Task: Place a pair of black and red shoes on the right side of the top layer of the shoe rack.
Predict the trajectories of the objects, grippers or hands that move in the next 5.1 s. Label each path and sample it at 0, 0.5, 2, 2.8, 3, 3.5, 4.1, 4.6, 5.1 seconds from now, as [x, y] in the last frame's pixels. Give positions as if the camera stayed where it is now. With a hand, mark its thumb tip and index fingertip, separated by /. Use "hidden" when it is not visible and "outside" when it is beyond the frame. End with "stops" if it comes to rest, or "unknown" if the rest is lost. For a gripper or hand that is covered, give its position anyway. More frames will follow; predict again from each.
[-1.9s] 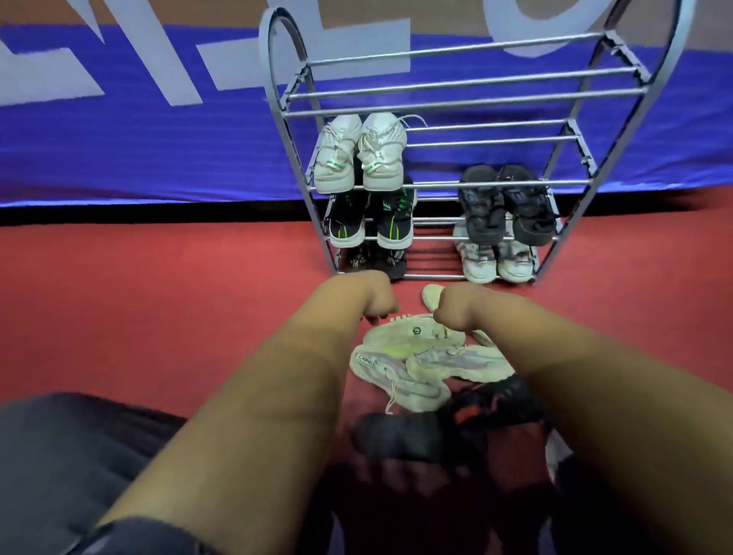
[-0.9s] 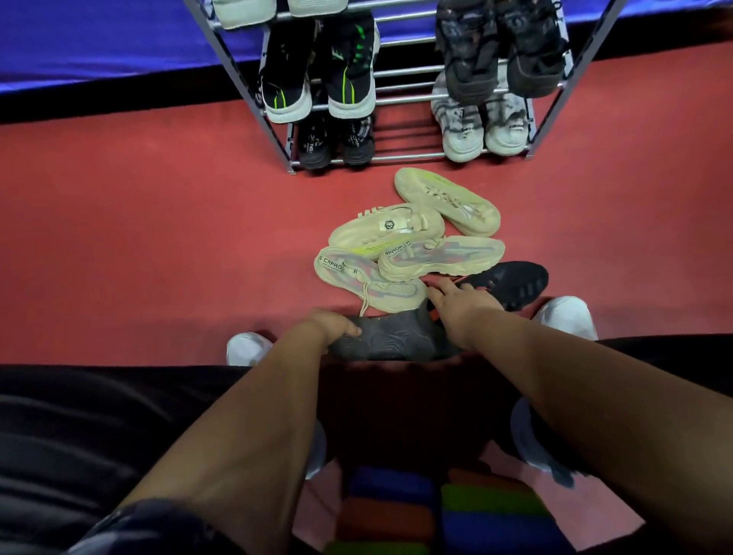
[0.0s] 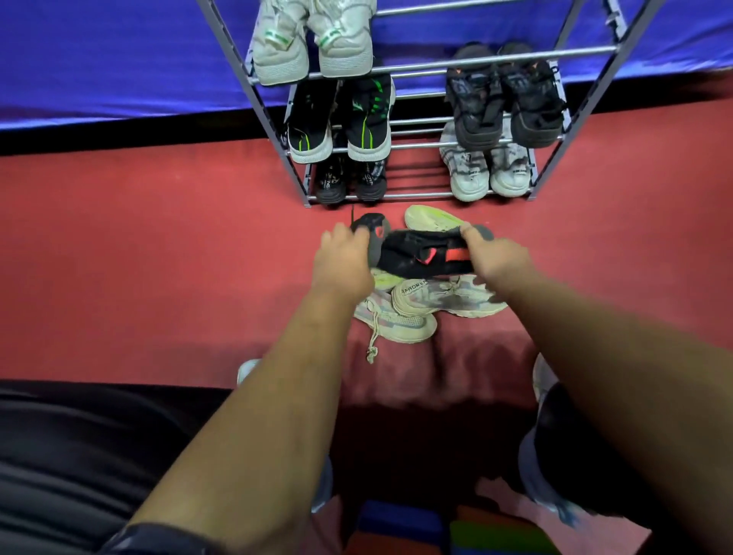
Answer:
black and red shoe: [369, 237] [366, 252] [414, 261] [348, 245] [348, 244] [334, 238] [268, 57] outside outside
black and red shoe: [429, 253] [432, 249] [409, 190] [387, 212] [383, 208] [361, 186] hidden outside outside
left hand: [357, 267]/[360, 249] [373, 308]/[358, 298] [388, 286]/[397, 282] [395, 285]/[325, 275] [391, 284]/[321, 269] [372, 260]/[323, 261] [297, 121]/[272, 133] [449, 20]/[414, 29] outside
right hand: [463, 228]/[471, 265] [455, 294]/[487, 252] [414, 228]/[431, 252] [399, 294]/[432, 248] [396, 301]/[432, 244] [396, 273]/[421, 241] [417, 89]/[470, 78] [550, 10]/outside outside

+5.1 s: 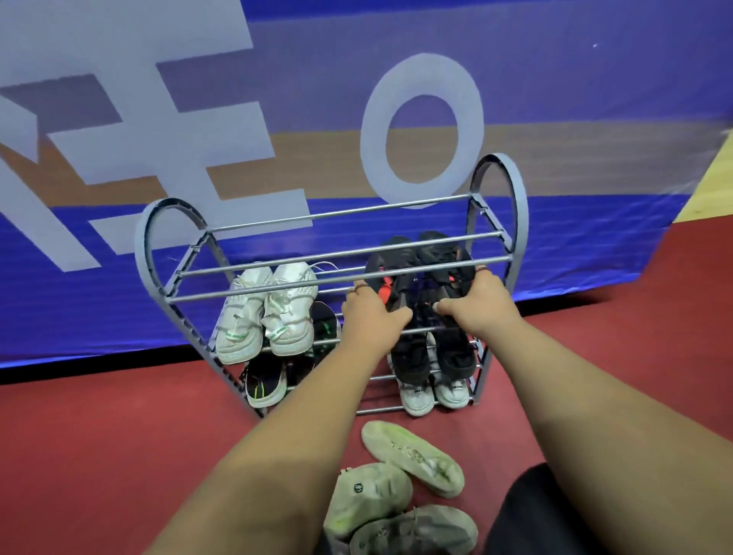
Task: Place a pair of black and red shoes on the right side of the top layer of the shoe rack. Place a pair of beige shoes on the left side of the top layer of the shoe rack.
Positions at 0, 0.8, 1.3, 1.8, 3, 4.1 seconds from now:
black and red shoe: [392, 275] [400, 282] [408, 291] [414, 299] stops
beige sneaker with pink and grey stripes: outside outside outside outside outside [371, 545]
beige sneaker with pink and grey stripes: [415, 534] [415, 534] [415, 534] [415, 534] [412, 539] outside
left hand: [408, 310]/[366, 294] [434, 316]/[369, 289] [420, 335]/[391, 301] [389, 356]/[369, 344] outside/[305, 539] outside
right hand: [430, 306]/[466, 286] [432, 315]/[474, 279] [455, 311]/[467, 298] [443, 331]/[446, 316] outside/[383, 514] outside

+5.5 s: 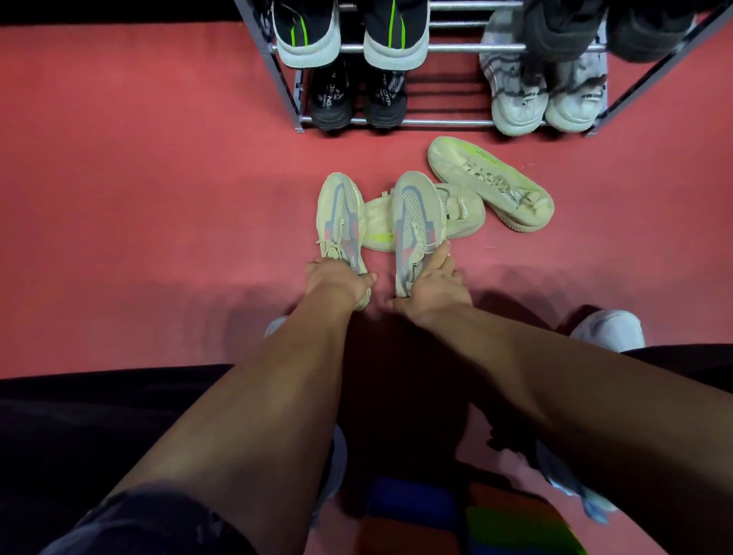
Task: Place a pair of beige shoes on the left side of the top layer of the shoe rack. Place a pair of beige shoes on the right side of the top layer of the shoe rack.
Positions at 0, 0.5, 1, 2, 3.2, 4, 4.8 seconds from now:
beige sneaker with pink and grey stripes: [341, 229] [340, 226] [300, 133] hidden outside outside outside
beige sneaker with pink and grey stripes: [417, 229] [417, 230] [500, 103] hidden outside outside outside
left hand: [376, 266]/[327, 266] [365, 272]/[343, 267] [344, 184]/[298, 187] unknown
right hand: [382, 302]/[451, 243] [415, 282]/[447, 239] [527, 183]/[561, 179] unknown

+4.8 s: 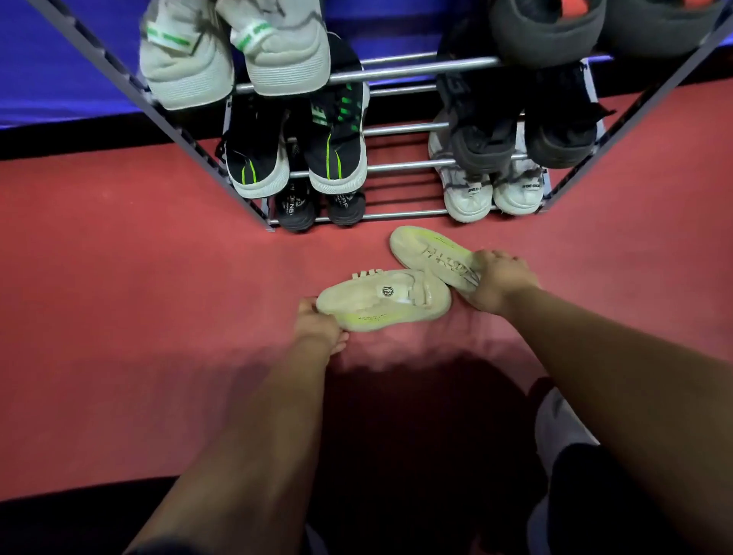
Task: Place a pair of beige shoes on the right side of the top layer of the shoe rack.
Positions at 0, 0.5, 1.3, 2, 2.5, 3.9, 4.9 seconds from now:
beige sneaker with lime streak: [384, 299] [386, 311] [364, 291] [357, 291] [350, 138] outside outside
beige sneaker with lime streak: [441, 261] [422, 295] [427, 290] [424, 296] [542, 151] outside outside
left hand: [325, 318]/[328, 305] [337, 291]/[331, 272] [386, 347]/[347, 293] [375, 311]/[337, 302] [281, 166]/[212, 194] outside outside
right hand: [453, 285]/[477, 265] [445, 339]/[449, 300] [440, 330]/[468, 295] [444, 311]/[469, 297] [628, 119]/outside outside outside

